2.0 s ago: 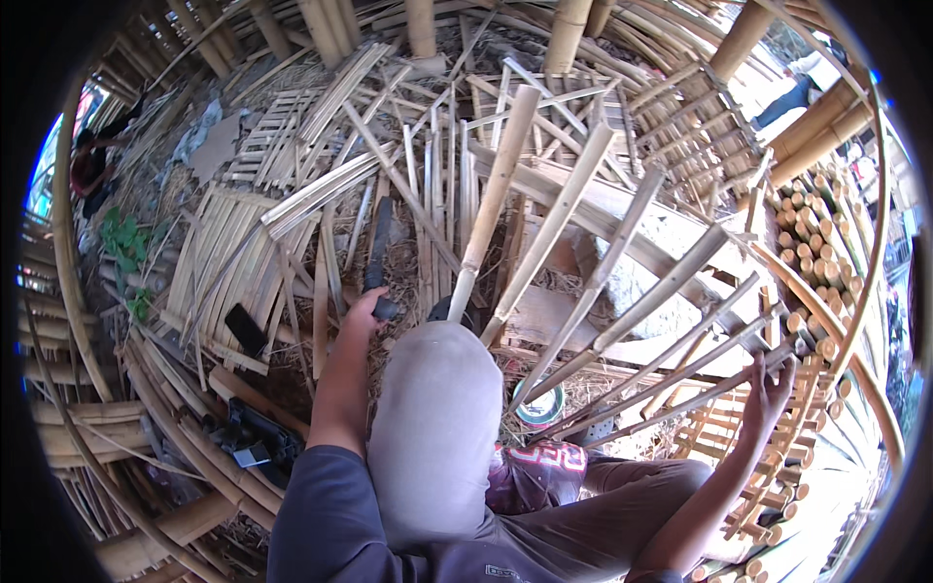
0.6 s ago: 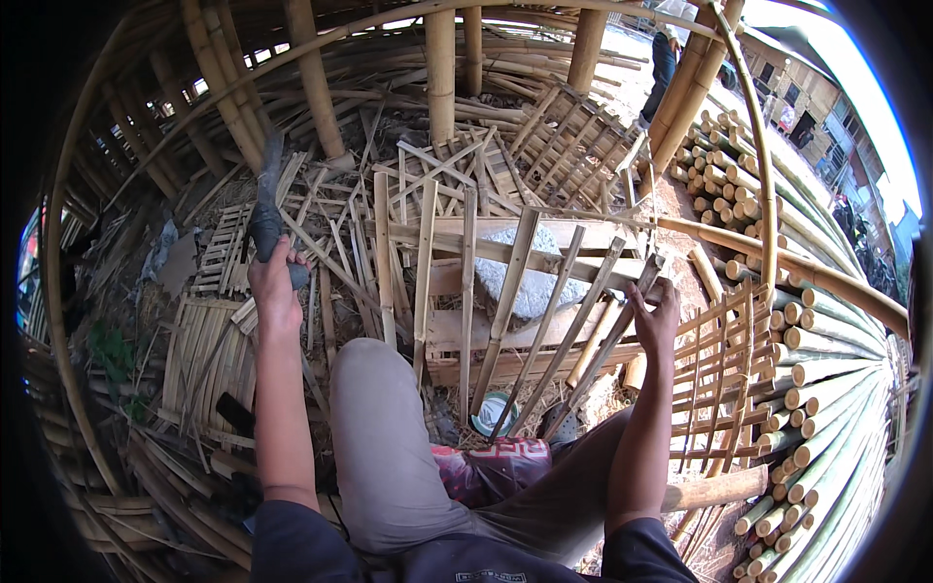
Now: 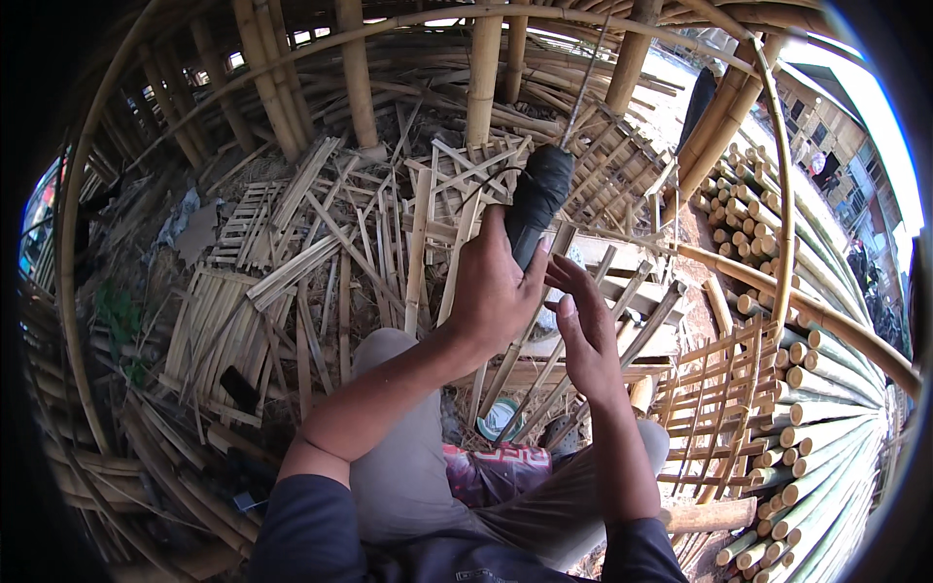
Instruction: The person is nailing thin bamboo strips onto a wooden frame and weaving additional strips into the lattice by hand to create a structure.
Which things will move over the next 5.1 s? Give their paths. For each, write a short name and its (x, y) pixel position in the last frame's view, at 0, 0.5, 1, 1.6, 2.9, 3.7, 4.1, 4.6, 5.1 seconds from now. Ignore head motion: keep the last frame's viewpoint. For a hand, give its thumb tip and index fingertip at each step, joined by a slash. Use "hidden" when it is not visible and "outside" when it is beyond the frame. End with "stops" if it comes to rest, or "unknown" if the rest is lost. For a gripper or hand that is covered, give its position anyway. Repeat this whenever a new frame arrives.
machete with black wrapped handle: (547, 172) (694, 255) (815, 232) (835, 247) (813, 240) (801, 227) (796, 234) (808, 233) (808, 233)
left hand: (542, 243)/(522, 230) (620, 363)/(623, 296) (527, 426)/(535, 404) (532, 418)/(537, 403) (523, 426)/(533, 397) (512, 435)/(516, 405) (509, 429)/(514, 401) (507, 418)/(512, 404) (512, 416)/(518, 401)
right hand: (555, 298)/(559, 257) (673, 284)/(658, 274) (815, 247)/(808, 237) (828, 250)/(824, 249) (817, 232)/(815, 236) (799, 202)/(805, 224) (783, 169)/(801, 187) (785, 179)/(799, 179) (783, 188)/(785, 201)

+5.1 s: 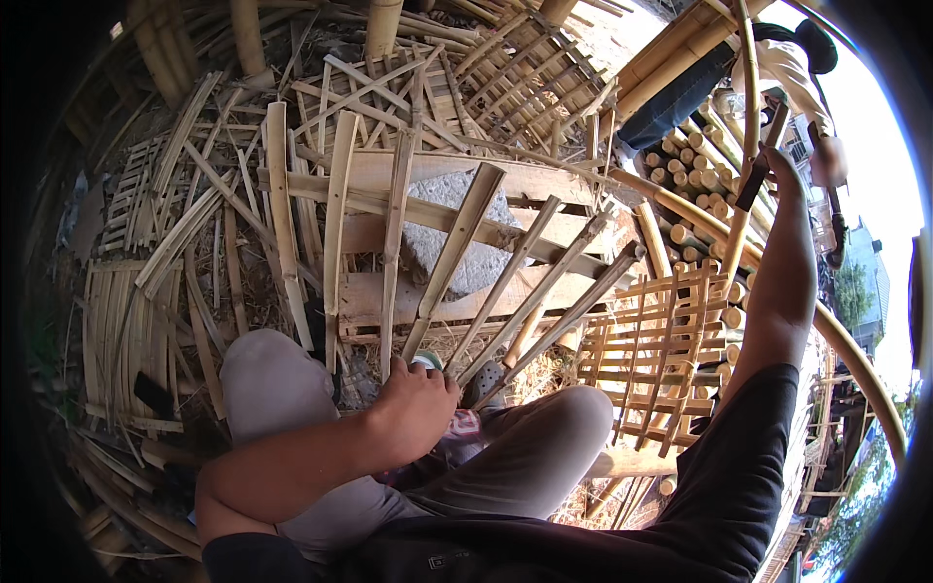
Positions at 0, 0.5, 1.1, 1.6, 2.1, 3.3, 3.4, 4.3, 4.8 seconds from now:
cleaver with shiny steel handle: (764, 154) (811, 142) hidden hidden hidden (518, 169) (520, 166) (556, 237) (550, 232)
left hand: (434, 408)/(439, 386) (443, 427)/(444, 391) (442, 420)/(442, 392) (444, 419)/(444, 388) (450, 419)/(446, 390) (496, 330)/(492, 296) (491, 328)/(488, 295) (430, 300)/(467, 247) (415, 289)/(468, 235)
right hand: (760, 143)/(758, 156) (772, 125)/(767, 137) (797, 122)/(789, 132) (786, 109)/(780, 119) (773, 113)/(776, 118) (600, 243)/(653, 224) (593, 243)/(640, 223) (612, 249)/(635, 233) (591, 257)/(578, 265)

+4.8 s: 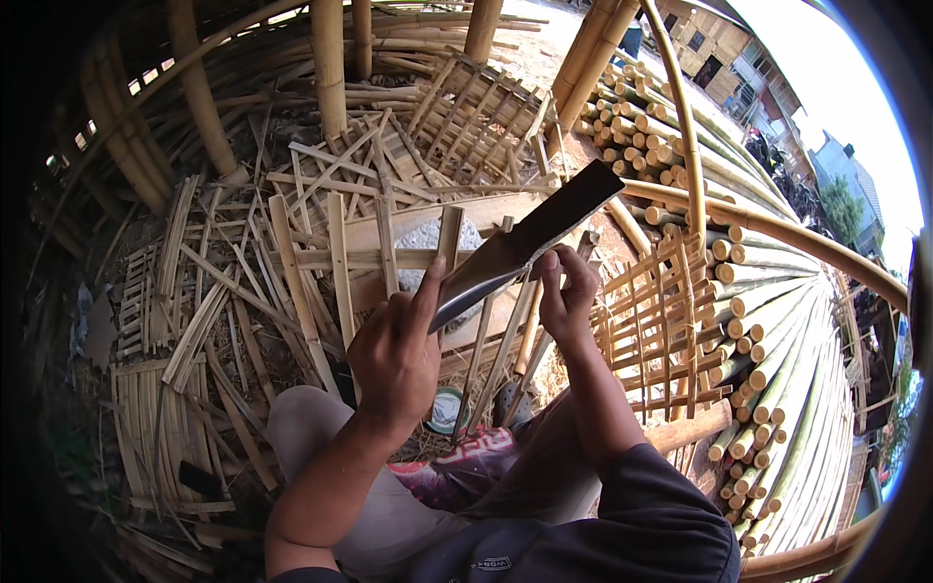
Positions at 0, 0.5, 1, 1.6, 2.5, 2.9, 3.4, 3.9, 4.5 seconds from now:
cleaver with shiny steel handle: (518, 248) (520, 264) (519, 266) (508, 269) (501, 276) (498, 274) (503, 272) (187, 212) (286, 396)
left hand: (415, 315)/(440, 260) (428, 310)/(456, 261) (413, 319)/(446, 259) (427, 321)/(422, 309) (428, 326)/(417, 314) (429, 325)/(419, 308) (434, 319)/(427, 305) (241, 275)/(231, 276) (299, 420)/(284, 421)
right hand: (547, 254)/(541, 264) (551, 260)/(534, 266) (542, 259)/(527, 266) (532, 264)/(515, 266) (525, 272)/(508, 272) (521, 271)/(505, 271) (527, 269)/(511, 265) (569, 252)/(546, 255) (544, 257)/(535, 276)

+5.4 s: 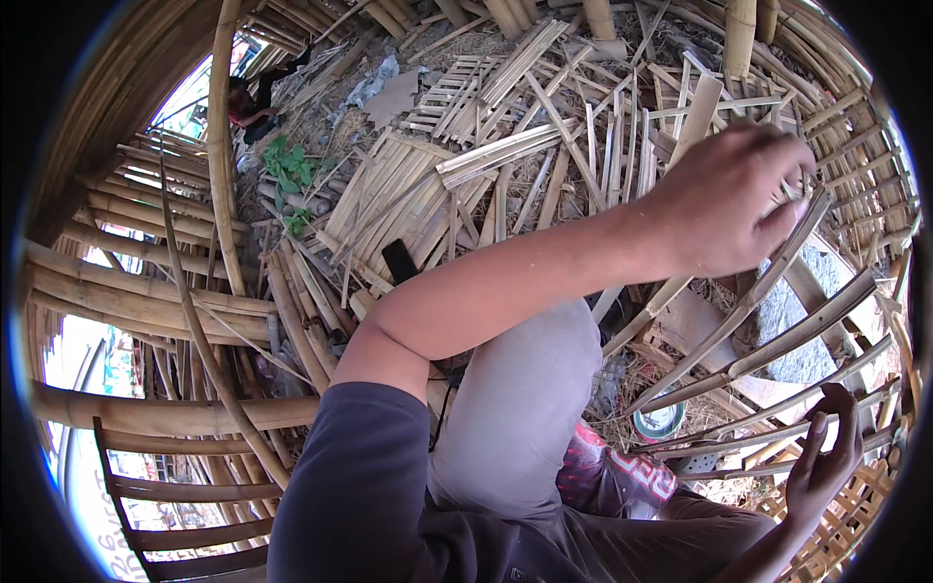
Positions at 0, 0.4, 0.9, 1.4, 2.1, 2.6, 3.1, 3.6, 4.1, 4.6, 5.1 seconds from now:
bamboo slat frame with one crosspiece: (751, 361) (751, 361) (764, 358) (760, 352) (770, 270) (717, 233) (719, 232) (742, 251) (754, 263) (750, 258) (748, 251)
left hand: (793, 214)/(793, 176) (815, 313)/(816, 276) (818, 305)/(804, 268) (825, 294)/(799, 268) (751, 108)/(723, 143) (595, 80)/(585, 96) (604, 115)/(603, 126) (624, 128)/(607, 133) (650, 142)/(605, 129) (614, 105)/(579, 105) (615, 96)/(596, 114)
right hand: (824, 409)/(825, 394) (810, 424)/(823, 412) (813, 446)/(829, 437) (813, 445)/(826, 435) (820, 468)/(821, 457) (813, 458)/(823, 443) (794, 398)/(826, 363) (788, 393)/(824, 353) (779, 388)/(801, 361) (775, 395)/(802, 365) (767, 407)/(789, 390)

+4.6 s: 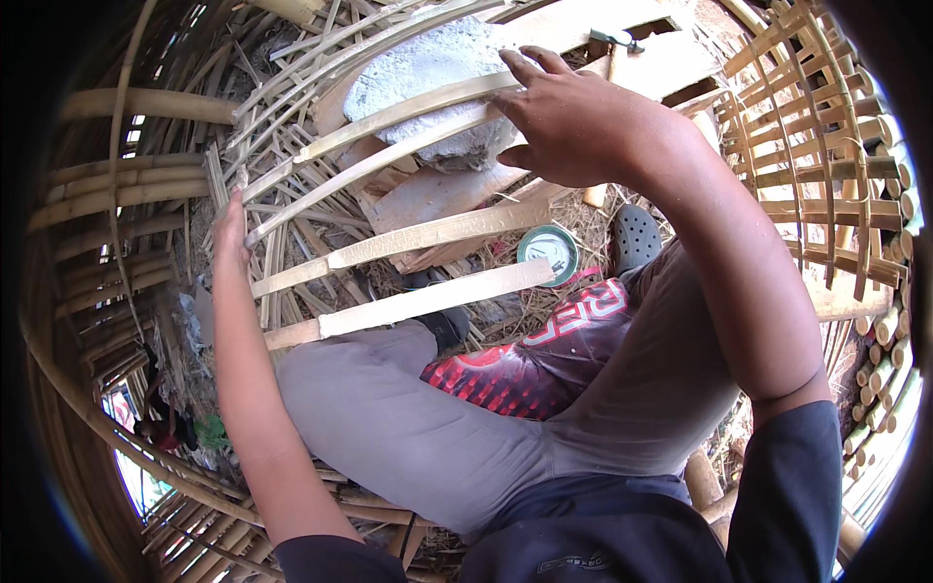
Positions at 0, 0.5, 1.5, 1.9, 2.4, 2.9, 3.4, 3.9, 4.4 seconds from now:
bamboo slat frame with one crosspiece: (382, 120) (368, 122) stops
left hand: (231, 193)/(233, 214) (224, 190)/(241, 205) (217, 198)/(239, 206) (216, 198)/(240, 207) (222, 193)/(233, 203) (232, 184)/(241, 200) (249, 179)/(247, 204) (255, 185)/(234, 210) (305, 133)/(259, 124)
right hand: (505, 151)/(497, 95) (520, 166)/(529, 120) (458, 97)/(448, 27) (487, 93)/(492, 22) (480, 115)/(493, 50) (498, 104)/(504, 59) (471, 104)/(498, 42) (482, 119)/(486, 57) (476, 112)/(496, 45)

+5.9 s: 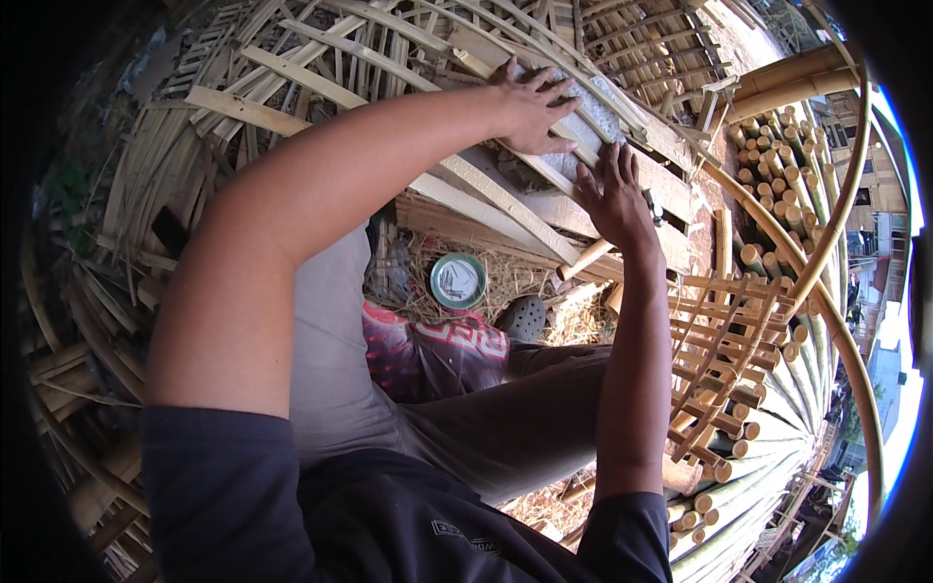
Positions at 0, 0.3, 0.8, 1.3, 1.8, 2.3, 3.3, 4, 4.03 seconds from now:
bamboo slat frame with one crosspiece: (488, 80) (482, 73) (479, 72) (476, 72) (500, 87) (518, 94) (531, 85) (552, 105) (555, 104)

